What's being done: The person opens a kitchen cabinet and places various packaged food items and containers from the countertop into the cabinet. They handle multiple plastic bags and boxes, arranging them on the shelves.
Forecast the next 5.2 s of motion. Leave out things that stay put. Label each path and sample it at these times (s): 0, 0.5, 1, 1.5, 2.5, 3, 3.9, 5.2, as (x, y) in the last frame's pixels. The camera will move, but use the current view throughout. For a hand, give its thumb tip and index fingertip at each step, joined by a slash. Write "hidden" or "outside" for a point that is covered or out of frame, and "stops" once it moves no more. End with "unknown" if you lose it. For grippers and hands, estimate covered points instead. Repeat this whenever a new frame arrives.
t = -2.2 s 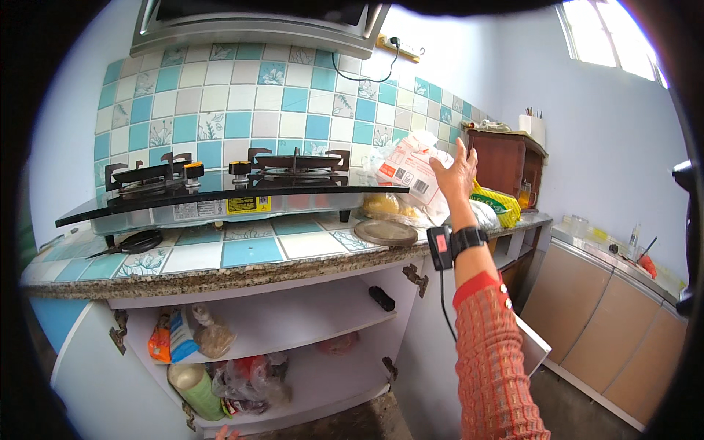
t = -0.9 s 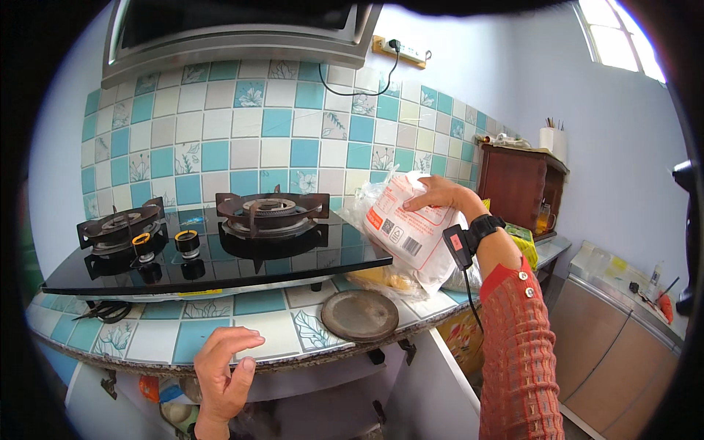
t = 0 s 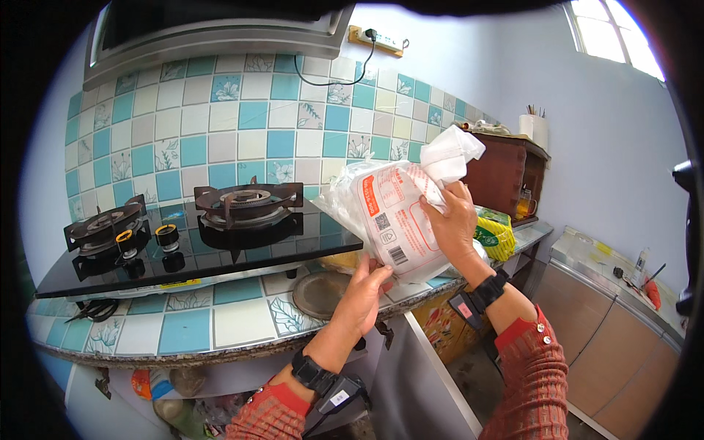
white and orange flour bag: (403, 218) (427, 229) (425, 231) (464, 276) outside (288, 408) (314, 395) (306, 384)
left hand: (390, 266)/(387, 248) (417, 275)/(393, 241) (419, 302)/(407, 252) (424, 385)/(422, 283) outside (271, 405)/(261, 395) (322, 414)/(319, 390) (309, 427)/(309, 418)
right hand: (424, 200)/(436, 195) (455, 272)/(464, 255) (460, 299)/(457, 289) (546, 360)/(565, 297) (301, 428)/(303, 431) (305, 386)/(300, 385) (325, 396)/(340, 389) (307, 380)/(313, 363)

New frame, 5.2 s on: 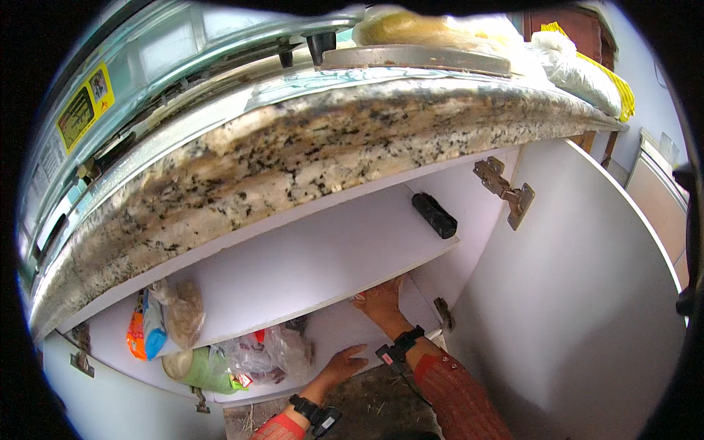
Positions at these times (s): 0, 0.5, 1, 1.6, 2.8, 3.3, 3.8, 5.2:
white and orange flour bag: (361, 299) (373, 290) stops
knotted clear bag of grey-green grains: (577, 73) (577, 73) (577, 73) (577, 73) hidden (679, 244) (340, 383) (317, 315)
left hand: (366, 362)/(366, 348) (349, 392)/(351, 375) (333, 366)/(338, 346) (339, 375)/(346, 365) (341, 383)/(351, 373) (330, 383)/(341, 372) (299, 365)/(304, 355) (322, 364)/(330, 356)
right hand: (363, 293)/(370, 268) (376, 277)/(377, 260) (369, 332)/(372, 316) outside unknown

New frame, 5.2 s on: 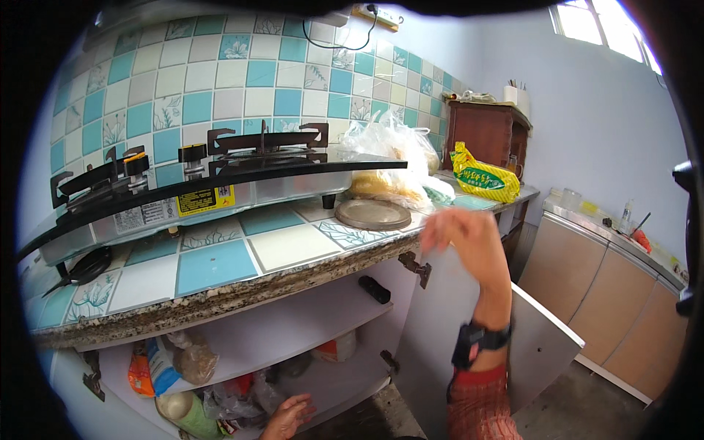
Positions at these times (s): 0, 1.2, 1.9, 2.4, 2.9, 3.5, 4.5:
clear plastic bag with green print: (438, 190) (445, 140) (444, 144) (327, 115) (309, 195) (322, 205) (410, 245)
yellow striped bag with green label: (484, 178) (484, 178) (484, 178) (484, 178) (484, 178) (492, 179) (495, 146)
left hand: (303, 402)/(308, 397) (304, 399)/(308, 394) (356, 242)/(370, 213) (357, 227)/(232, 172) (299, 237)/(277, 207) (316, 240)/(288, 216) (376, 278)/(372, 234)
right hand: (438, 228)/(430, 231) (449, 161)/(452, 154) (457, 153)/(445, 140) (367, 122)/(336, 107) (411, 92)/(393, 96) (451, 181)/(464, 154) (516, 134)/(522, 131)

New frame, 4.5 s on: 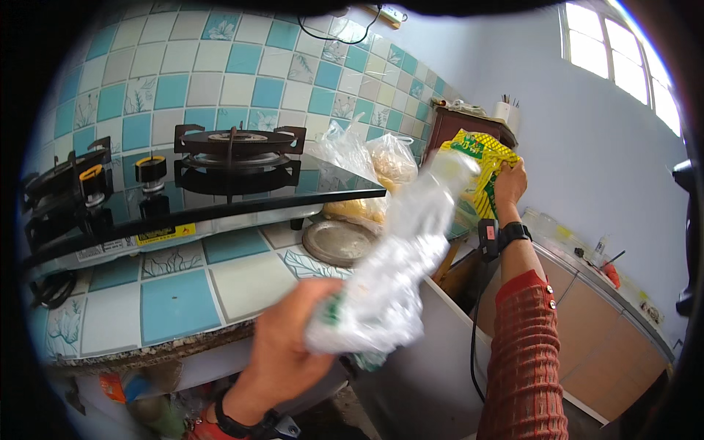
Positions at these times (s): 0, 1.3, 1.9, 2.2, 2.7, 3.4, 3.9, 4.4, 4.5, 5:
clear plastic bag with green print: (380, 297) (466, 423) outside outside (206, 388) (224, 356) (267, 324) (278, 310) (269, 313) (241, 327)
yellow striped bag with green label: (481, 170) (490, 298) (359, 417) (313, 396) (270, 362) (274, 339) (290, 324) (311, 314) (311, 314) (313, 308)
left hand: (342, 330)/(341, 288) (427, 435)/(424, 398) outside (257, 434)/(254, 407) (195, 367)/(190, 344) (197, 363)/(198, 347) (243, 326)/(244, 319) (271, 300)/(277, 298) (263, 302)/(271, 298) (240, 328)/(237, 316)
right hand: (505, 162)/(511, 160) (561, 357)/(571, 332) (423, 430)/(430, 411) (365, 381)/(364, 366) (304, 344)/(294, 333) (309, 306)/(315, 286) (312, 289)/(311, 286) (304, 296)/(311, 282) (298, 301)/(309, 282) (290, 314)/(292, 294)

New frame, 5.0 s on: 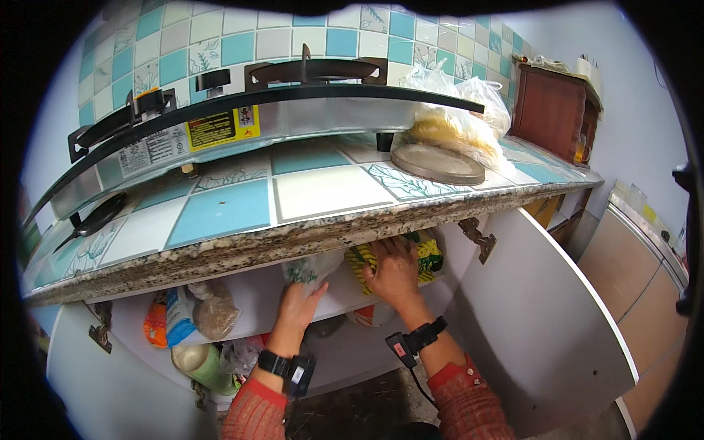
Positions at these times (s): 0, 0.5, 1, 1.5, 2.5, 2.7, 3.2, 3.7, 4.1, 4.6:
clear bag of yellow grain: (449, 126) (449, 126) (449, 126) (435, 121) (472, 130) (465, 132) (478, 123) (523, 52) (528, 58) (552, 188)
left hand: (313, 278)/(312, 266) (315, 287)/(281, 257) (311, 286)/(291, 257) (314, 284)/(289, 257) (326, 294)/(310, 284) (325, 292)/(312, 278) (320, 295)/(308, 282) (316, 297)/(308, 286) (303, 274)/(295, 263) (356, 369)/(360, 355)
right hand: (371, 264)/(376, 241) (356, 305)/(354, 293) (511, 191)/(509, 180) (441, 134)/(453, 117) (473, 109)/(488, 91) (468, 129)/(468, 97) (483, 101)/(481, 106) (545, 35)/(536, 17) (558, 101)/(561, 78) (572, 191)/(576, 164)

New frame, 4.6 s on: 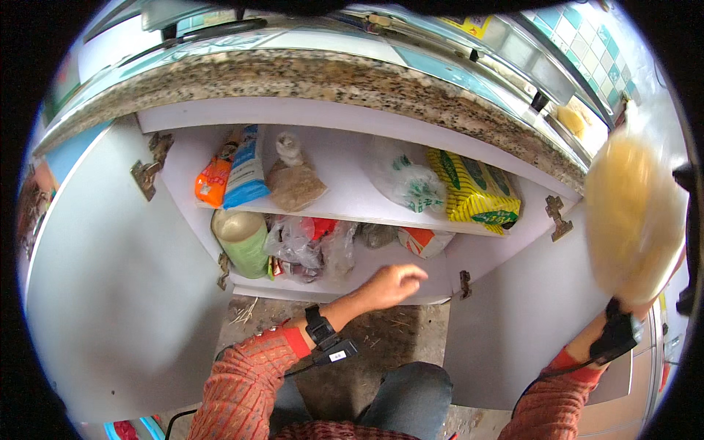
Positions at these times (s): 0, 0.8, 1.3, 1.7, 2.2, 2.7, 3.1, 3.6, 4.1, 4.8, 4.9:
clear bag of yellow grain: (632, 214) (389, 275) (375, 269) (375, 264) (378, 265) (367, 270) (370, 266) (383, 257) stops
small clear bag of pale pieces: (609, 170) (609, 170) (609, 170) (609, 170) (609, 170) (609, 170) (609, 170) (609, 170) (609, 170) (650, 165) (655, 188)
left hand: (418, 287)/(424, 275) (350, 252)/(352, 249) (358, 271)/(361, 262) (370, 276)/(377, 255) (372, 275)/(366, 248) (364, 270)/(357, 248) (358, 264)/(356, 246) (376, 266)/(381, 254) (387, 277)/(390, 271) (391, 281)/(396, 275) (394, 282)/(398, 276)
right hand: (642, 226)/(650, 210) (398, 257)/(398, 245) (376, 250)/(385, 236) (396, 239)/(402, 224) (420, 243)/(425, 241) (367, 264)/(368, 245) (374, 260)/(384, 233) (478, 262)/(469, 252) (601, 169)/(615, 166) (657, 198)/(656, 193) (662, 220)/(658, 207)

